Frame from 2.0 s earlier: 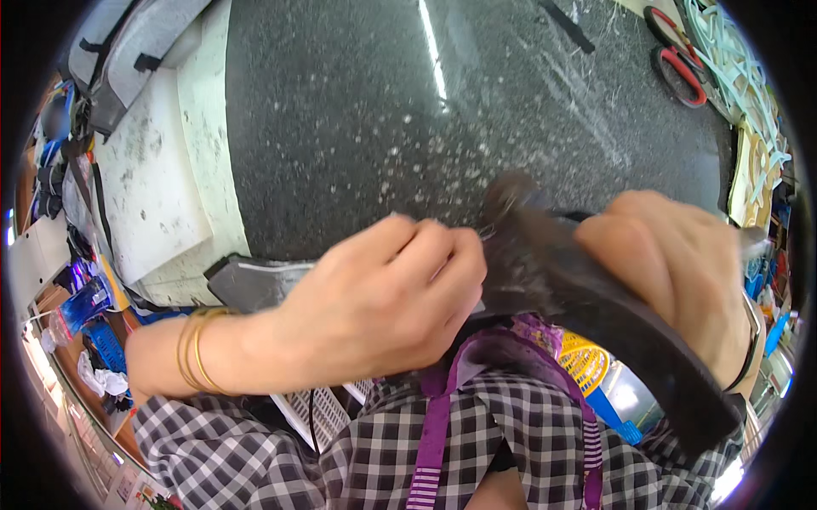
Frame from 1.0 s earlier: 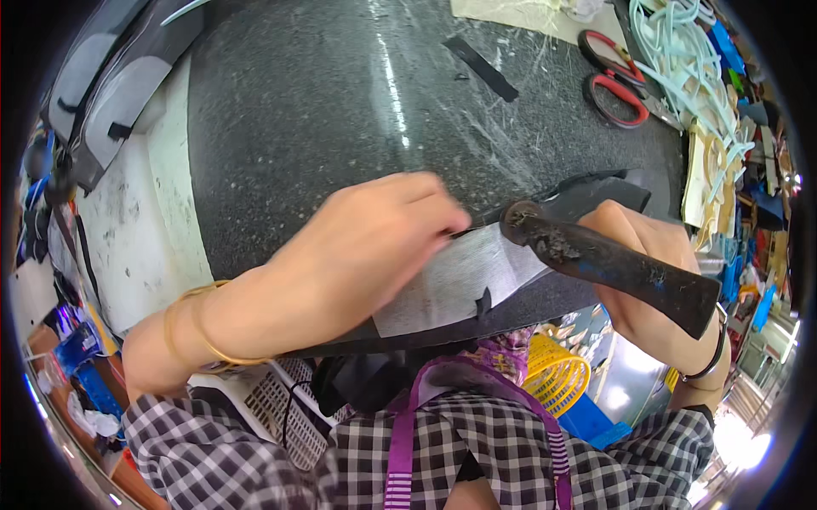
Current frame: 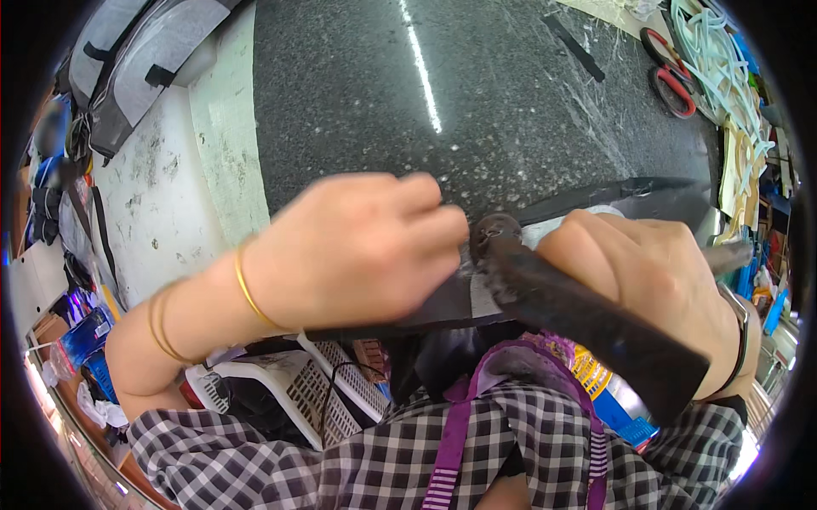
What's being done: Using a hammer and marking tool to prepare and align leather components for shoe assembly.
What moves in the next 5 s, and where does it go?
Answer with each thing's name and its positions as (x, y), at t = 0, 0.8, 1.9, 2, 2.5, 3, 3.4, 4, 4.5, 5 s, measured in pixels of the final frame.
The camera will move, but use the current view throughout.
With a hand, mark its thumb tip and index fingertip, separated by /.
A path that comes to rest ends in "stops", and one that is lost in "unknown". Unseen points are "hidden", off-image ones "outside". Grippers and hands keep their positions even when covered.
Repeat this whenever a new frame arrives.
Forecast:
cobbler's hammer with wooden handle: (562, 303) (506, 281) (577, 70) stops
black and grey leather shoe upper: (492, 287) (483, 305) (536, 249) (521, 171) (500, 198) (460, 209) (455, 206) (463, 227) (465, 237) (460, 246)
pale blue foam strip: outside outside outside outside outside (411, 232) (421, 237) (476, 251) (484, 260) (475, 270)
left hand: (415, 256)/(435, 241) (376, 289)/(395, 262) (505, 326)/(531, 300) (544, 347)/(582, 336) (441, 299)/(473, 254) (402, 299)/(413, 259) (391, 304)/(414, 255) (418, 321)/(432, 244) (466, 326)/(483, 285) (486, 335)/(509, 296)
right hand: (555, 284)/(557, 261) (504, 282)/(497, 253) (637, 131)/(610, 88) outside outside (428, 239)/(442, 259) (434, 257)/(453, 257) (529, 267)/(558, 265) (571, 274)/(600, 265) (598, 305)/(621, 285)

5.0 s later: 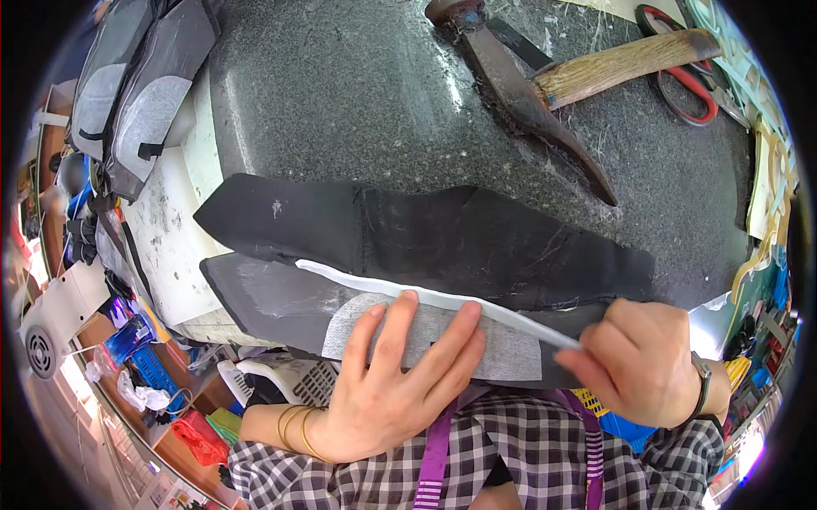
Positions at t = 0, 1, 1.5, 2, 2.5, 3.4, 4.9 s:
black and grey leather shoe upper: (428, 280) (411, 281) (414, 283) (409, 283) (413, 281) (426, 323) (425, 340)
pale blue foam strip: (447, 301) (435, 298) (442, 300) (429, 296) (402, 291) (373, 301) hidden
left hand: (446, 367)/(470, 334) (517, 369)/(551, 334) (533, 349)/(550, 330) (517, 343)/(558, 312) (530, 364)/(541, 335) (373, 355)/(366, 330) (356, 377)/(346, 310)
right hand: (567, 356)/(595, 341) (574, 304)/(596, 294) (601, 306)/(610, 289) (587, 295)/(608, 260) (588, 329)/(588, 321) (505, 388)/(478, 323) (481, 379)/(479, 357)

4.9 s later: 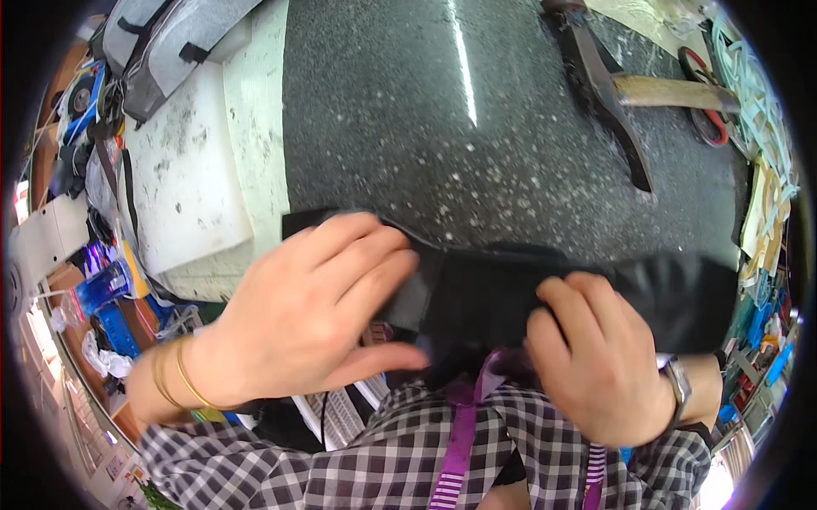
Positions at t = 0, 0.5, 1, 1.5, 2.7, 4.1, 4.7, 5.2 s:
cobbler's hammer with wooden handle: (615, 91) (615, 91) (615, 91) (615, 91) (665, 300) (638, 286) (545, 257) (509, 395)
black and grey leather shoe upper: (492, 296) (526, 285) (495, 281) hidden hidden hidden hidden hidden
black and grey leather shoe upper: (194, 28) (194, 28) (194, 28) (198, 36) (472, 254) (498, 266) (479, 271) (453, 311)
left hand: (402, 339)/(414, 255) (468, 355)/(506, 305) (473, 350)/(482, 334) (212, 48)/(190, 27) (574, 202)/(584, 193) (440, 242)/(476, 220) (403, 271)/(425, 255) (379, 323)/(389, 307)
right hand: (537, 342)/(541, 316) (568, 356)/(553, 334) (496, 325)/(507, 310) (576, 304)/(577, 270) (652, 299)/(661, 288) (604, 302)/(633, 271) (531, 290)/(560, 255) (529, 383)/(532, 358)

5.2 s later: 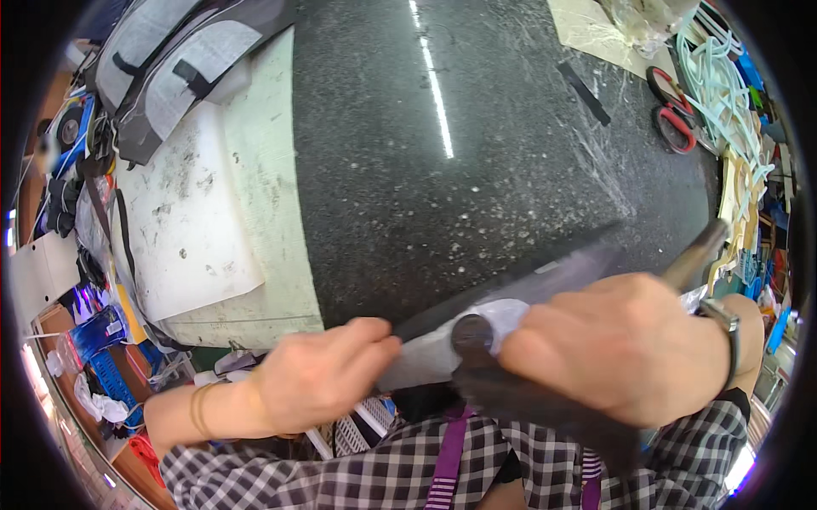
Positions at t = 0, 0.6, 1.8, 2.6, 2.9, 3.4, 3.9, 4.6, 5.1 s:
cobbler's hammer with wooden handle: (530, 395) (642, 280) (562, 290) (559, 94) stops
black and grey leather shoe upper: (460, 334) (538, 286) (482, 304) (558, 257) (524, 278) (565, 229) (549, 239) (551, 244) (558, 240)
pale blue foam strip: hidden hidden hidden hidden hidden hidden (548, 265) (565, 258) (553, 244)
left hand: (393, 353)/(401, 337) (481, 267)/(503, 250) (417, 279)/(434, 251) (526, 289)/(560, 269) (478, 336)/(511, 318) (523, 317)/(553, 283) (471, 307)/(495, 253) (481, 322)/(498, 265) (528, 309)/(545, 269)
right hand: (541, 385)/(542, 363) (620, 277)/(624, 261) (550, 278)/(548, 266) (576, 274)/(586, 233) (647, 180)/(645, 169) unknown

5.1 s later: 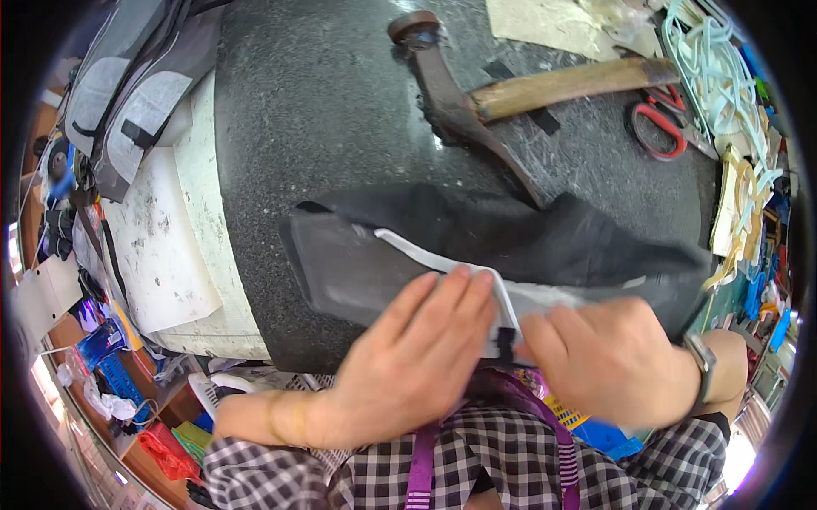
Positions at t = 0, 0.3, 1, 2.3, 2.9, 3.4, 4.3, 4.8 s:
black and grey leather shoe upper: (498, 270) (472, 279) (455, 283) (477, 282) (463, 304) (456, 303) (462, 333) (473, 332)
pale blue foam strip: (492, 275) (487, 295) (481, 298) (458, 292) (402, 303) (438, 307) hidden hidden
left hand: (459, 344)/(480, 304) (438, 343)/(457, 309) (503, 377)/(524, 333) (558, 349)/(569, 332) (432, 378)/(463, 337) (392, 380)/(412, 338) (345, 308)/(350, 274) (335, 368)/(365, 326)
right hand: (546, 341)/(561, 340) (554, 335)/(585, 328) (589, 326)/(606, 318) (629, 302)/(626, 296) (579, 360)/(574, 345) (537, 355)/(531, 292) (454, 375)/(469, 372) (443, 373)/(454, 365)

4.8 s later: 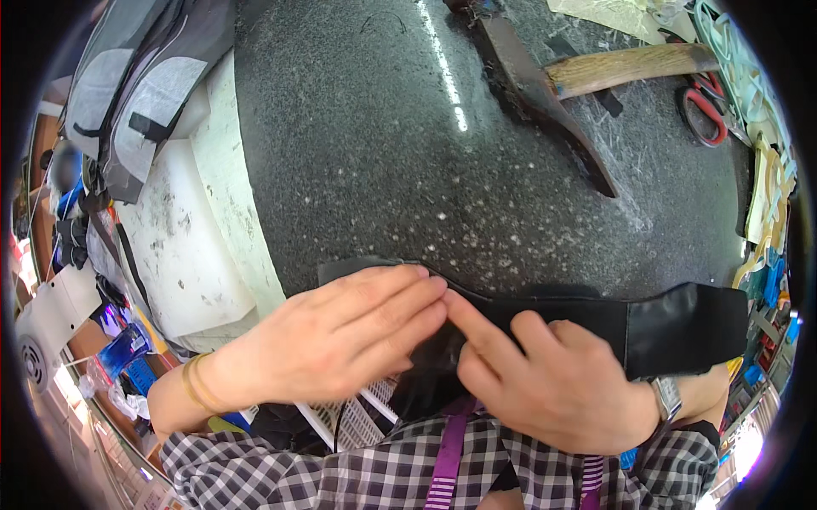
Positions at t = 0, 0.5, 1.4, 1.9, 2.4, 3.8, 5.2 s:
cobbler's hammer with wooden handle: (549, 83) (549, 83) (549, 83) (570, 96) (632, 355) (620, 324) (706, 274)
black and grey leather shoe upper: (156, 99) (156, 99) (147, 111) (339, 366) (474, 318) (491, 321) (573, 295)
left hand: (389, 367)/(426, 321) (535, 321)/(529, 304) (165, 82)/(151, 67) (287, 412)/(303, 326) (479, 323)/(493, 270) (458, 318)/(501, 293) (494, 300)/(522, 275)
right hand: (502, 368)/(514, 359) (589, 382)/(586, 322) (518, 386)/(506, 370) (606, 102)/(580, 70) (640, 363)/(631, 325) (605, 324)/(632, 299) (674, 283)/(677, 265)

